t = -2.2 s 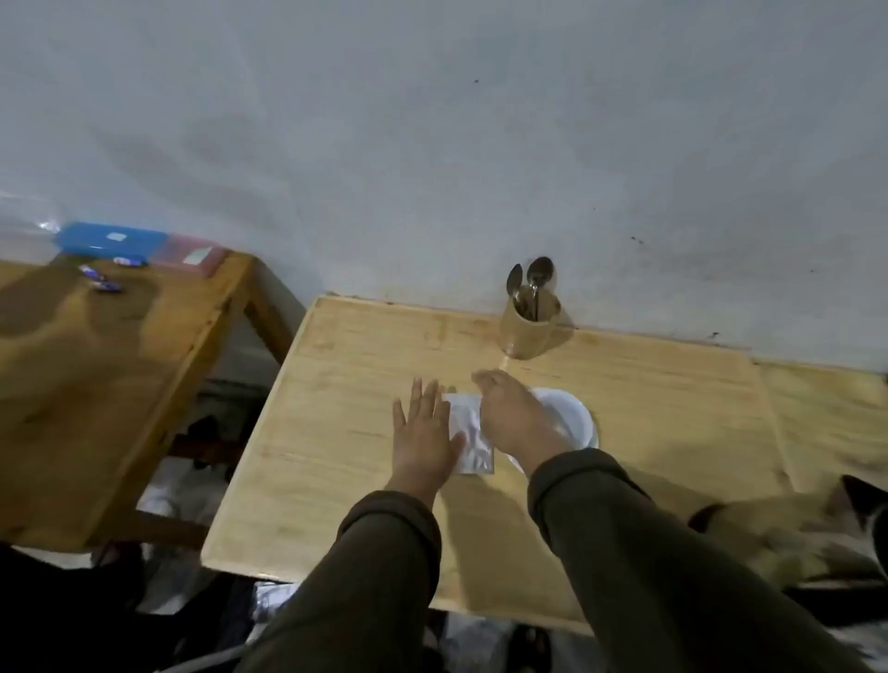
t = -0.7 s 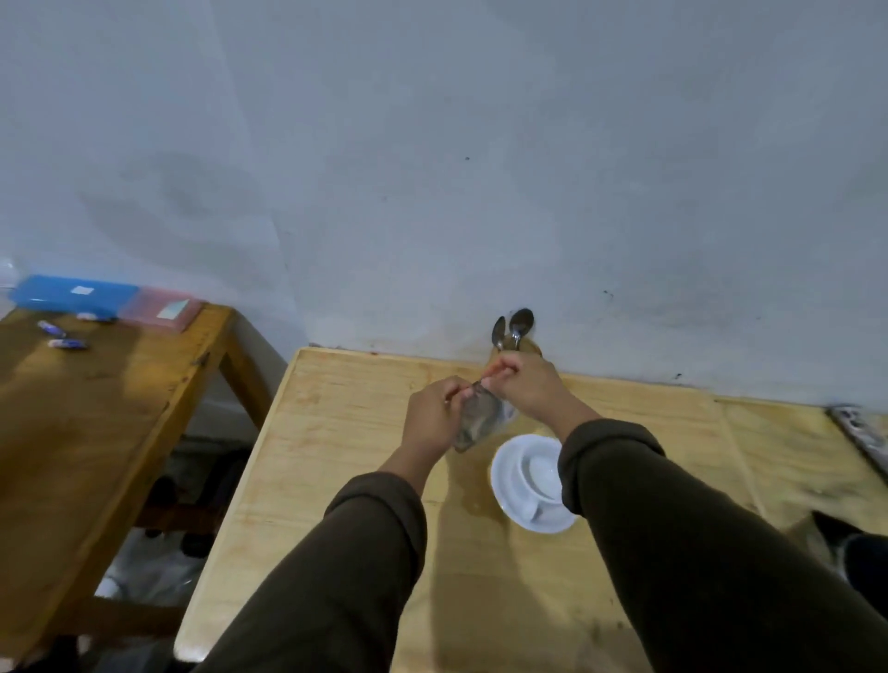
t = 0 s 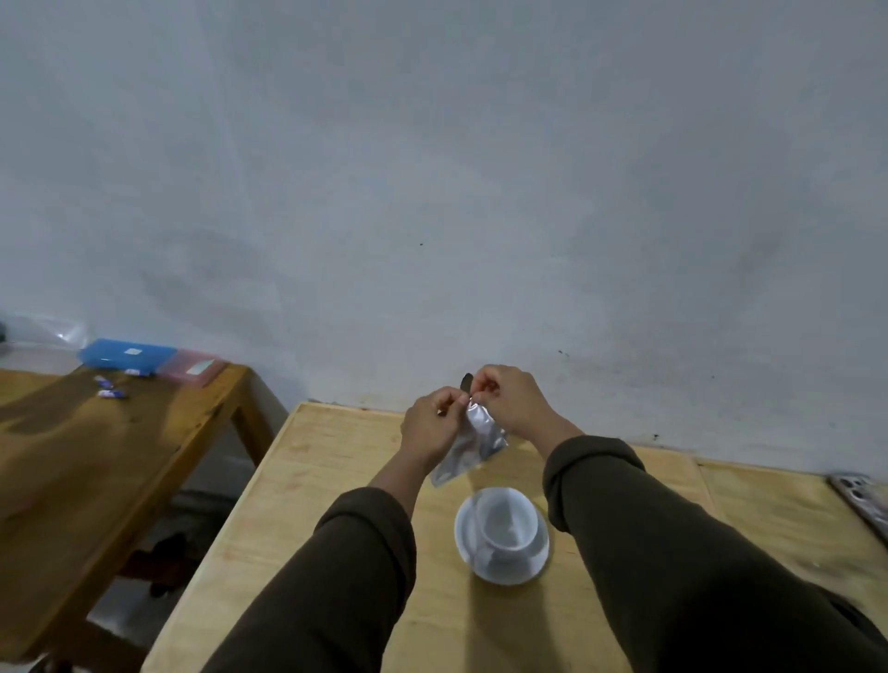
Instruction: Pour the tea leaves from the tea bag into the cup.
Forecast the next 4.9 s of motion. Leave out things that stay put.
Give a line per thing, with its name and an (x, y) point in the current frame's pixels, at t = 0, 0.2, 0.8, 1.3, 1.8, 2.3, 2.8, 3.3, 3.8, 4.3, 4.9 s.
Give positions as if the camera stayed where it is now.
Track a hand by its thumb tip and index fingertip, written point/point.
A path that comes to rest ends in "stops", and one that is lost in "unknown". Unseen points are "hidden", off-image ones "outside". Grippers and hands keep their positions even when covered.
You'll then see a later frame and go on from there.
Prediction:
silver foil tea sachet: (468, 444) (476, 449) (458, 463) (477, 496) (488, 520) (501, 488) (500, 487) (502, 487) (506, 493) (514, 495) (503, 504)
left hand: (462, 397)/(473, 405) (470, 398)/(484, 410) (445, 415)/(459, 417) (478, 451)/(486, 471) (485, 493)/(471, 501) (470, 443)/(481, 478) (483, 446)/(489, 477) (491, 448)/(496, 481) (498, 455)/(499, 488) (511, 460)/(513, 492) (491, 495)/(489, 497)
right hand: (482, 396)/(472, 399) (490, 399)/(482, 401) (500, 449)/(494, 454) (520, 474)/(520, 479) (510, 526)/(495, 503) (516, 513)/(530, 531) (514, 508)/(536, 520) (516, 507)/(528, 522) (518, 507)/(529, 523) (517, 507)/(530, 520) (519, 510)/(512, 499)

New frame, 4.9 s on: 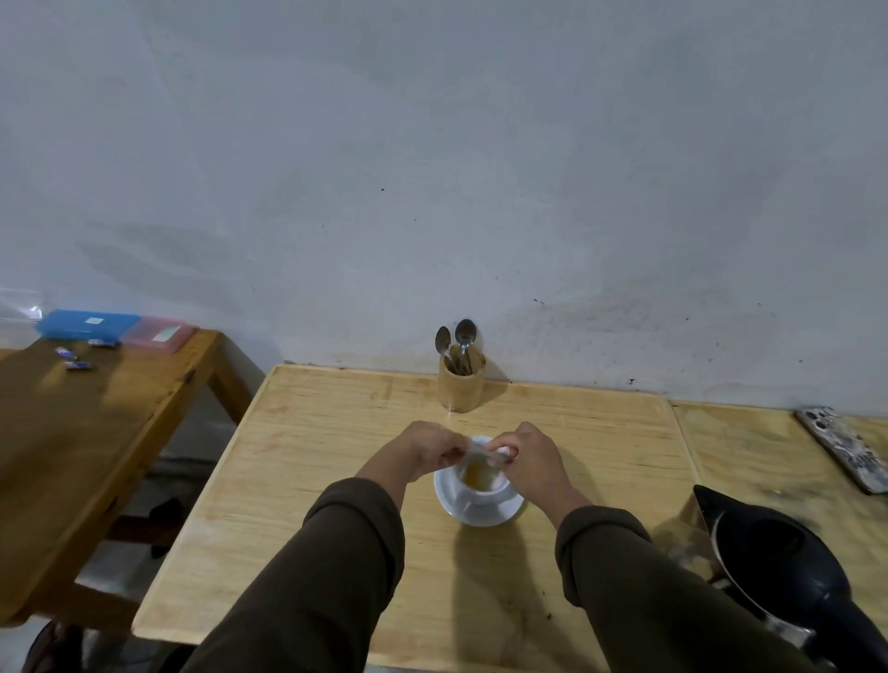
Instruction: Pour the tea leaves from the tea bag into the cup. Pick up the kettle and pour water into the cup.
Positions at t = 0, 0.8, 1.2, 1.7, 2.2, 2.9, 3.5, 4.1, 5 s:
silver foil tea sachet: (479, 452) (418, 455) (399, 475) stops
steel electric kettle with black handle: (760, 576) (760, 576) (760, 576) (760, 576) (760, 576) (704, 569) (665, 539) (598, 508) (602, 521)
left hand: (467, 444)/(465, 446) (393, 460)/(394, 456) (380, 499)/(379, 484) (405, 514)/(392, 490) (514, 632)/(481, 593) (510, 639)/(513, 623) (464, 547)/(454, 560) (464, 489)/(449, 507) (470, 487)/(452, 505)
right hand: (495, 457)/(488, 447) (431, 463)/(425, 456) (405, 491)/(406, 480) (438, 453)/(438, 439) (685, 581)/(679, 542) outside (805, 606)/(796, 575) (667, 492)/(659, 475) (642, 475)/(639, 462)

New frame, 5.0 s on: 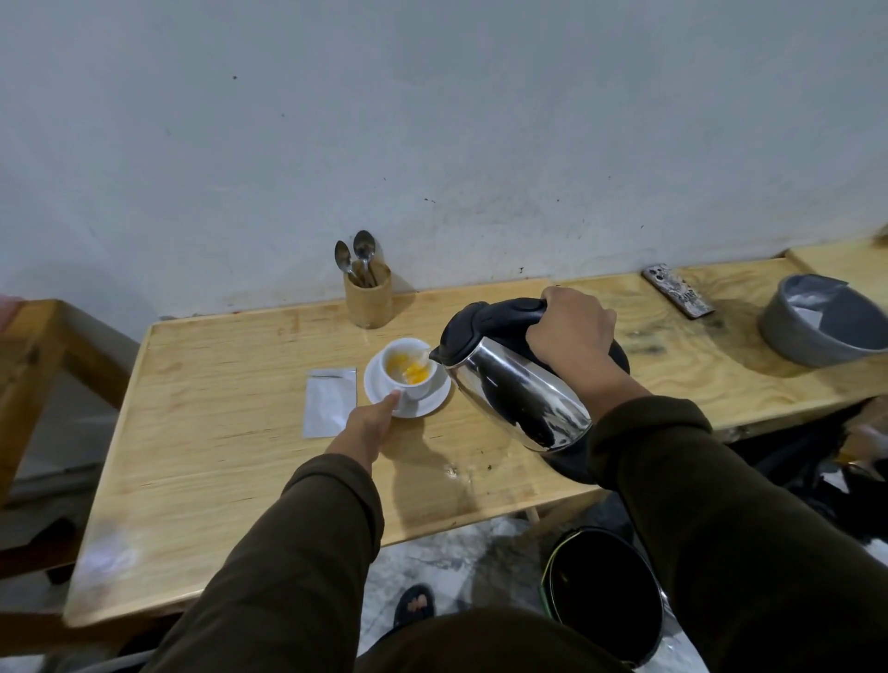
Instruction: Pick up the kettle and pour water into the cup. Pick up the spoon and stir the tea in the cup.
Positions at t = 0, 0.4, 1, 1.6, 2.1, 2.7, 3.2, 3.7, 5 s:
steel electric kettle with black handle: (519, 375) (524, 377) (526, 371) (528, 370) (584, 375) (616, 400) (614, 401) (635, 370) (635, 370)
left hand: (401, 387)/(387, 412) (401, 387)/(386, 410) (403, 385)/(385, 409) (386, 395)/(384, 419) (450, 447)/(443, 448) (505, 490)/(478, 452) (505, 497)/(475, 455) (482, 478)/(464, 463) (351, 423)/(338, 386)
right hand: (545, 318)/(541, 309) (545, 318)/(543, 306) (550, 313)/(546, 301) (579, 323)/(573, 313) (677, 381)/(666, 363) (703, 434)/(706, 422) (692, 429)/(707, 421) (618, 372)/(616, 347) (361, 272)/(358, 270)

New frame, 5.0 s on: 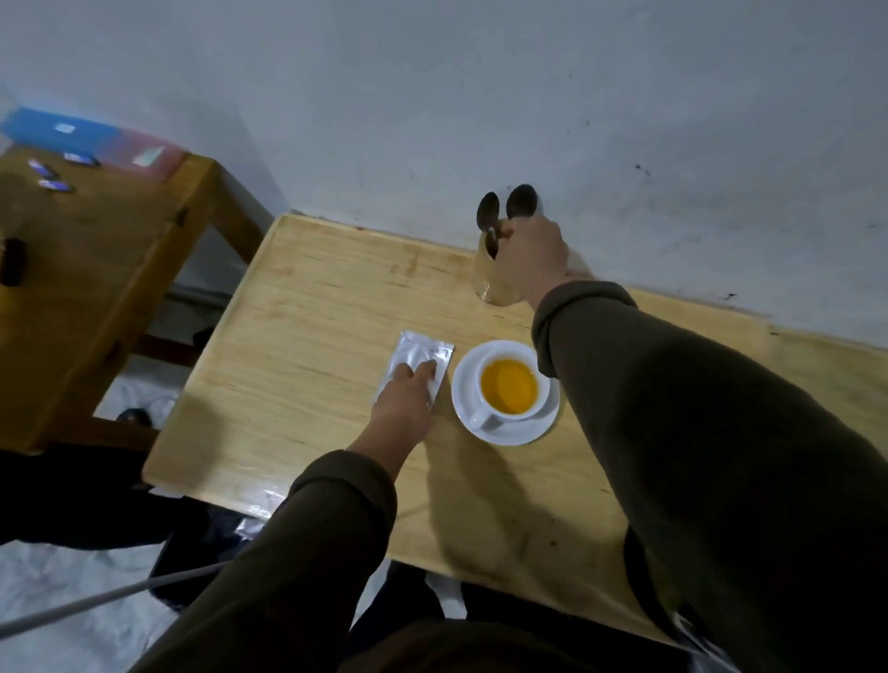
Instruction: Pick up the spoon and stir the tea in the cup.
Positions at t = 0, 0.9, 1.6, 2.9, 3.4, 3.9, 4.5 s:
metal spoon: (493, 233) (544, 197) (551, 400) (518, 383) (527, 376) stops
left hand: (425, 409)/(429, 359) (442, 399)/(433, 375) (486, 410)/(474, 419) (485, 409)/(470, 412) stops
right hand: (501, 244)/(501, 236) (539, 196)/(536, 198) (553, 397)/(561, 380) (538, 364)/(526, 352) (546, 362)/(532, 357) (550, 357)/(534, 356) (543, 353)/(530, 353)

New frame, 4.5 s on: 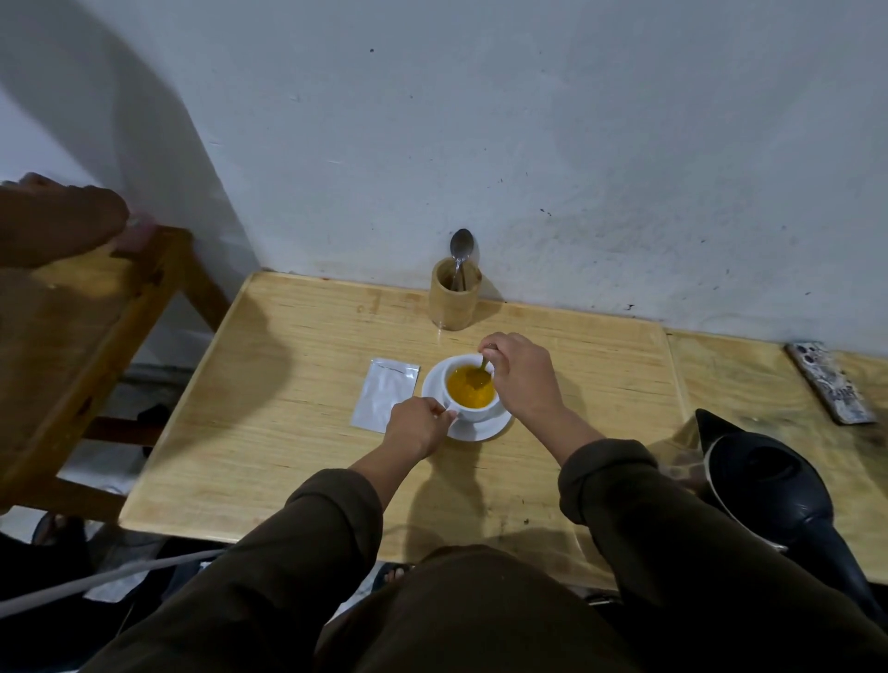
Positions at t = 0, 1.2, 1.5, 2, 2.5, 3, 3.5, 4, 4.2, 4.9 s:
metal spoon: (484, 362) (474, 364) (487, 369) (486, 373) (475, 377) (476, 366) (489, 389) (501, 433) (505, 441) (539, 443)
left hand: (453, 406)/(438, 411) (452, 407)/(439, 413) (452, 406)/(439, 412) (452, 405)/(439, 413) (452, 405)/(439, 413) (452, 405)/(440, 415) (451, 406)/(440, 419) (449, 404)/(443, 421) (453, 403)/(445, 422) (453, 431)/(442, 419)
right hand: (493, 344)/(483, 348) (488, 349)/(476, 352) (497, 349)/(486, 354) (494, 350)/(485, 356) (486, 357)/(476, 361) (482, 357)/(470, 356) (488, 375)/(485, 382) (508, 451)/(504, 457) (520, 478)/(525, 468) (532, 475)/(543, 476)

